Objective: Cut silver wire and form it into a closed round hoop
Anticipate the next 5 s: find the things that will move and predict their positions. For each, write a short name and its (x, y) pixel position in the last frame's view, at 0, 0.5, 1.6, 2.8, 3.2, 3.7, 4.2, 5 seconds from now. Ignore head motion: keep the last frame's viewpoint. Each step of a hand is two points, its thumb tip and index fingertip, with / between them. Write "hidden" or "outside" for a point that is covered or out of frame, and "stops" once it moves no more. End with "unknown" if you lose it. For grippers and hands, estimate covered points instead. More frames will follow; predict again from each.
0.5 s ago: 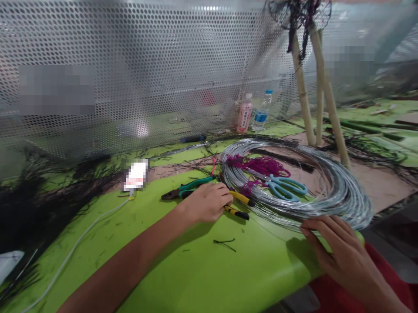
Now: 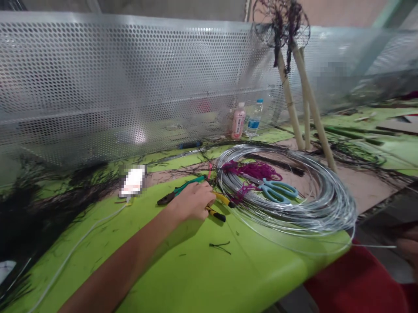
small tangle of purple string: (231, 167) (231, 167) (231, 167) (177, 141) (191, 148) stops
large coil of silver wire: (285, 189) (285, 189) (285, 189) (285, 189) (285, 189) (277, 186) (273, 184) (280, 183)
left hand: (210, 210)/(209, 207) (227, 222)/(234, 205) (224, 170)/(224, 164) (177, 138)/(172, 136) (213, 152)/(210, 147) (226, 157)/(224, 153) unknown

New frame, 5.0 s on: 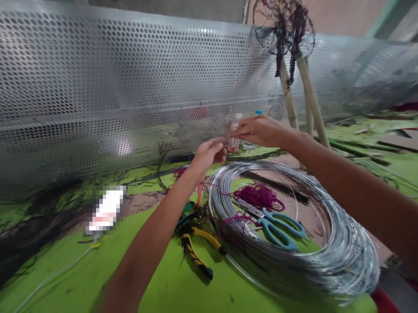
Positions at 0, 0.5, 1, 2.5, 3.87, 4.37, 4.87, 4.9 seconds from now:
length of silver wire: (229, 142) (238, 150) (246, 137) (322, 163) (244, 98) (224, 99) hidden hidden
left hand: (223, 140)/(231, 142) (181, 157)/(186, 156) (192, 159)/(197, 158) (202, 153)/(208, 152) (322, 166)/(346, 146) (317, 157)/(300, 147) unknown
right hand: (237, 136)/(230, 138) (295, 148)/(298, 151) unknown

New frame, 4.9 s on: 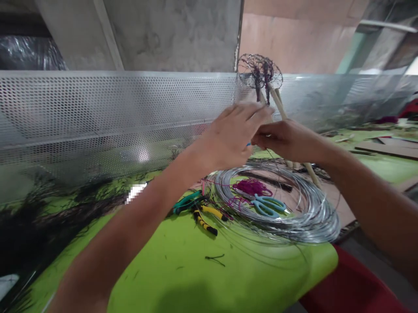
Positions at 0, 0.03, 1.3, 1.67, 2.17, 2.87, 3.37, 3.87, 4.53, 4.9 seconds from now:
green-handled pliers: (186, 203) (186, 203) (186, 203) (186, 203) (186, 203) (186, 203) (176, 199) (281, 245) (376, 222) outside
length of silver wire: hidden hidden (285, 132) (278, 103) (277, 122) (253, 76) (251, 56) (216, 124) (247, 79) (231, 87)
left hand: (250, 147)/(277, 118) (247, 146)/(271, 121) (215, 145)/(218, 154) (212, 129)/(216, 140) (225, 137)/(231, 147) (220, 102)/(227, 115) (229, 77)/(240, 85) (221, 62)/(231, 69) (204, 110)/(211, 116) (209, 141)/(212, 147)
right hand: (255, 141)/(260, 146) (255, 142)/(259, 147) (358, 137)/(363, 145) (372, 176)/(368, 190) unknown

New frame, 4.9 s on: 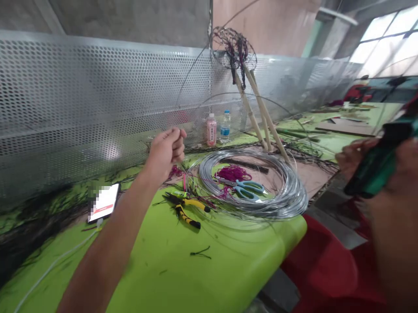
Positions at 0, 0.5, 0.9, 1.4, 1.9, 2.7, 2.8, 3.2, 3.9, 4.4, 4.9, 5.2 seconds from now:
green-handled pliers: (384, 155) (324, 132) (294, 143) (260, 156) (268, 148) (272, 229) (277, 228) (279, 221) (282, 206) (283, 207) (280, 227) (282, 237)
length of silver wire: (199, 59) (186, 61) (186, 45) (179, 103) (203, 143) (209, 151) (210, 152) (212, 153) (213, 154) (211, 156) (205, 142) (216, 138)
left hand: (181, 131)/(184, 138) (197, 129)/(162, 113) (241, 109)/(246, 108) (224, 139)/(220, 124) (198, 131)/(207, 133) (203, 128)/(210, 127) (204, 127)/(212, 127) (204, 126)/(214, 127) (205, 128)/(215, 129) (204, 130)/(214, 131) (201, 123)/(210, 124) (215, 119)/(226, 122)
right hand: (400, 135)/(363, 147) (311, 143)/(296, 148) unknown

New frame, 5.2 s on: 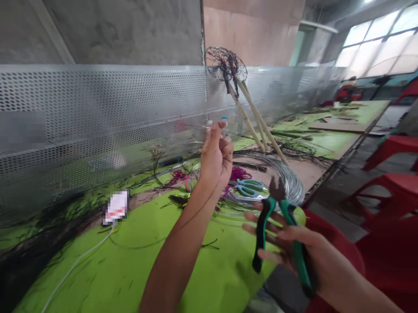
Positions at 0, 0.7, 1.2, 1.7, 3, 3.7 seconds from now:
green-handled pliers: (280, 223) (155, 259) (165, 260) stops
length of silver wire: (216, 139) (132, 113) (129, 154) (129, 101) outside (67, 121)
left hand: (214, 124)/(223, 126) (131, 171)/(127, 170) (122, 182)/(122, 185) (119, 179)/(128, 164) outside outside/(12, 166)
right hand: (270, 232)/(259, 211) outside/(140, 273) (191, 137)/(176, 146) (179, 143)/(182, 148) (131, 143)/(116, 148) (139, 148)/(125, 149)

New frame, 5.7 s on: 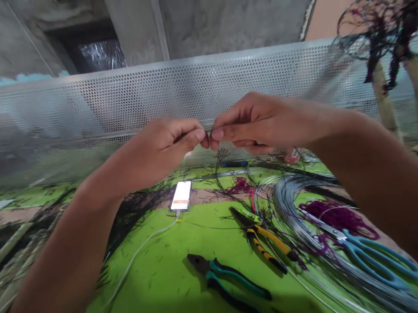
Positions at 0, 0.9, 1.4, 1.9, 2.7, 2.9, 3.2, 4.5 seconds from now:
length of silver wire: (209, 139) (220, 127) (227, 143) (229, 146) (227, 115) (223, 140) (210, 151) (218, 166)
left hand: (205, 134)/(209, 150) (169, 155)/(181, 168) (166, 184)/(192, 182) (201, 179)/(220, 172) (176, 137)/(189, 152) (194, 147)/(207, 160) (196, 159)/(206, 171) (202, 174)/(206, 189)
right hand: (215, 138)/(216, 149) (276, 124)/(271, 144) (295, 130)/(277, 151) (284, 132)/(264, 145) (273, 122)/(267, 137) (250, 136)/(241, 148) (237, 142)/(219, 151) (246, 159)/(239, 165)

